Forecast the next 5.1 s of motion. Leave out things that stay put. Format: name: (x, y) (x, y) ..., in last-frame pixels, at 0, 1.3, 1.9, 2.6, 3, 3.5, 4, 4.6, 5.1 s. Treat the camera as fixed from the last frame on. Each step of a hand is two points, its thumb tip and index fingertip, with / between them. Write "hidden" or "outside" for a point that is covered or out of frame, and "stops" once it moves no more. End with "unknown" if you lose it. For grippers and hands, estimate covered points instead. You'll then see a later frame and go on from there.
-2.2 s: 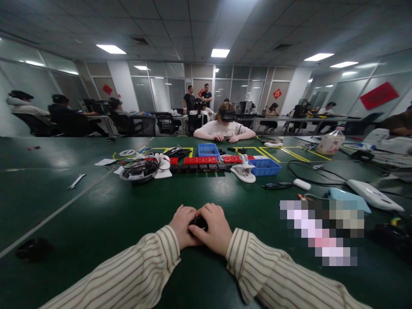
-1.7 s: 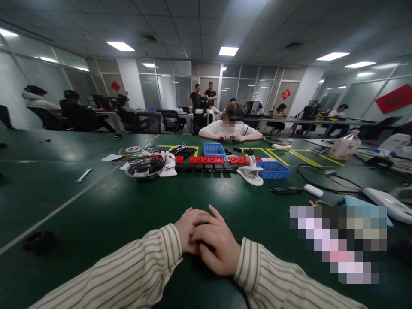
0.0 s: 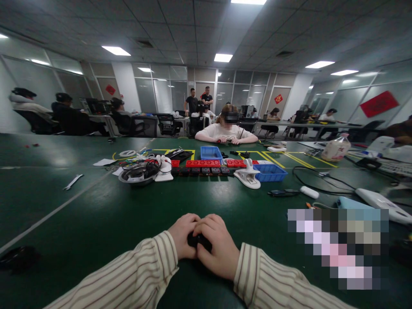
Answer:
left hand: (200, 251)/(201, 237) (199, 259)/(207, 228) (200, 256)/(206, 235) (209, 259)/(204, 230) (201, 259)/(205, 235) (206, 253)/(202, 230) (199, 256)/(206, 232) (202, 256)/(204, 235) (203, 261)/(208, 221)
right hand: (202, 246)/(195, 241) (198, 258)/(186, 253) (202, 249)/(194, 246) (194, 239)/(201, 228) (202, 260)/(196, 267) (192, 241)/(200, 225) (202, 257)/(190, 257) (199, 243)/(197, 238) (196, 257)/(189, 240)

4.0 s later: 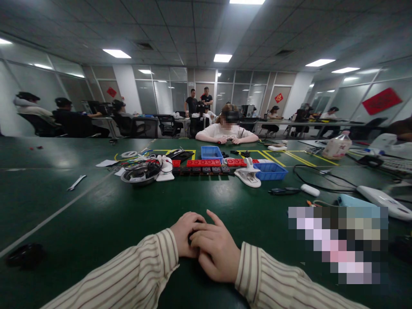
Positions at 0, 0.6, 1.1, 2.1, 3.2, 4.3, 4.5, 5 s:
left hand: (201, 253)/(207, 230) (203, 253)/(205, 233) (204, 258)/(209, 219) (201, 251)/(205, 215) (203, 258)/(205, 223) (204, 258)/(204, 225) (202, 255)/(205, 232) (200, 260)/(206, 233)
right hand: (203, 253)/(191, 253) (200, 240)/(198, 235) (197, 252)/(190, 236) (192, 258)/(189, 234) (195, 248)/(198, 221) (188, 253)/(197, 228) (195, 244)/(199, 235) (201, 263)/(193, 268)

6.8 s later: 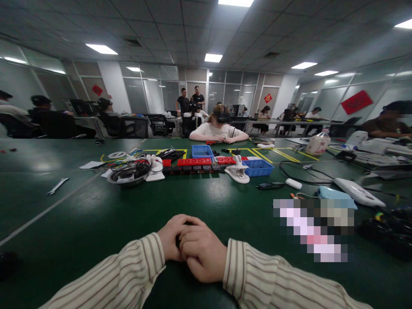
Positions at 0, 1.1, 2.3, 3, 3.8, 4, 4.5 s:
left hand: (189, 258)/(198, 231) (190, 256)/(198, 229) (193, 258)/(197, 220) (190, 253)/(197, 231) (190, 254)/(195, 236) (190, 254)/(195, 228) (195, 253)/(194, 229)
right hand: (189, 258)/(190, 265) (189, 255)/(184, 262) (182, 251)/(180, 231) (191, 253)/(181, 255) (192, 251)/(189, 261) (193, 253)/(184, 260) (181, 242)/(188, 230)

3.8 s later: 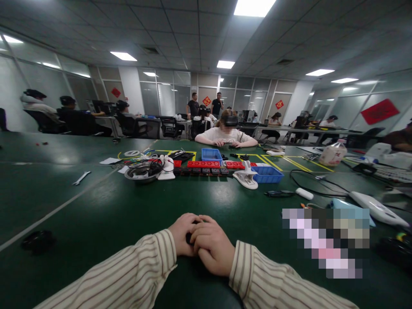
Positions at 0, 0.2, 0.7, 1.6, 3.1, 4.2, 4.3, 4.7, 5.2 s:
round black plastic part: (192, 237) (192, 238) (199, 235) (200, 233) (192, 236) (192, 238) (197, 240) (199, 232) (191, 235)
left hand: (198, 252)/(203, 235) (198, 252)/(203, 228) (202, 251)/(202, 229) (201, 249)/(201, 224) (198, 251)/(204, 235) (198, 255)/(205, 227) (198, 264)/(205, 223) (201, 251)/(201, 228) (195, 253)/(203, 232)
right hand: (202, 247)/(199, 256) (203, 249)/(195, 254) (191, 238)/(198, 227) (192, 240)/(199, 219) (201, 249)/(195, 257) (199, 248)/(189, 248) (197, 245)/(190, 230) (191, 236)/(200, 226) (197, 253)/(192, 260)

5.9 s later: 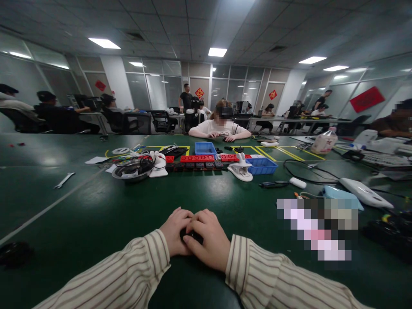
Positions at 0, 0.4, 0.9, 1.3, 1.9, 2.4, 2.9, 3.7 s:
round black plastic part: (192, 235) (188, 238) (193, 234) (187, 237) (192, 240) (192, 244) (190, 243) (193, 238)
left hand: (193, 249)/(196, 232) (189, 251)/(200, 232) (198, 253)/(199, 228) (192, 256)/(200, 232) (194, 253)/(197, 233) (194, 261)/(200, 221) (193, 255)/(199, 235) (196, 260)/(198, 230)
right hand: (186, 238)/(188, 235) (194, 248)/(180, 241) (184, 239)/(194, 229) (195, 253)/(190, 261) (193, 242)/(188, 236) (188, 253)/(182, 237) (189, 246)/(186, 240) (183, 245)/(192, 233)

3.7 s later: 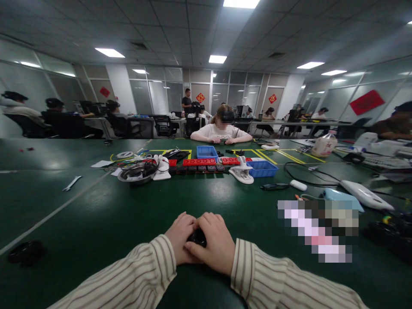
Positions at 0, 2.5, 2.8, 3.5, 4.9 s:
round black plastic part: (197, 239) (194, 243) (195, 247) (190, 241) (197, 240)
left hand: (199, 260)/(201, 231) (197, 256)/(201, 237) (200, 260)/(204, 231) (198, 261)/(201, 241) (204, 263)/(202, 230)
right hand: (188, 244)/(196, 233) (193, 249)/(190, 243) (194, 257)/(185, 245) (199, 259)/(197, 266) (186, 252)/(196, 234)

